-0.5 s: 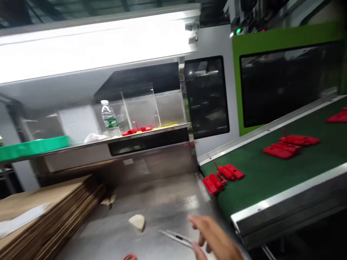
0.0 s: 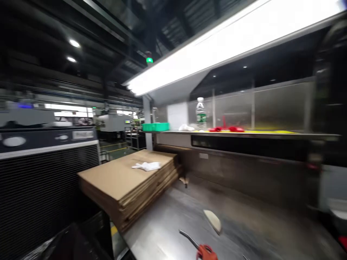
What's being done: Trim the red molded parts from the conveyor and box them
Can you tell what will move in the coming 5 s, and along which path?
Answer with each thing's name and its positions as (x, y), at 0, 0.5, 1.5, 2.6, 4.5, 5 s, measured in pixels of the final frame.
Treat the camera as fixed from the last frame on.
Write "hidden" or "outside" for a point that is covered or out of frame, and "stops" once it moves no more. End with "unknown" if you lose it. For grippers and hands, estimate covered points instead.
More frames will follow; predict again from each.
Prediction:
red molded plastic housing: outside (201, 248) (195, 226) (213, 250) hidden hidden
red molded plastic housing: outside outside (240, 247) outside outside outside
red plastic sprue: outside (223, 259) (216, 233) outside hidden hidden

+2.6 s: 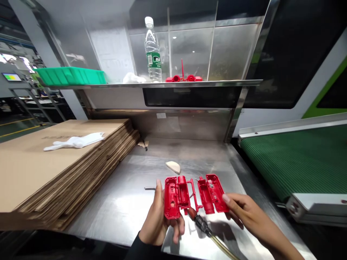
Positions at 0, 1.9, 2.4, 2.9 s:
red molded plastic housing: (176, 196) hidden hidden (175, 250)
red molded plastic housing: (212, 194) (225, 220) stops

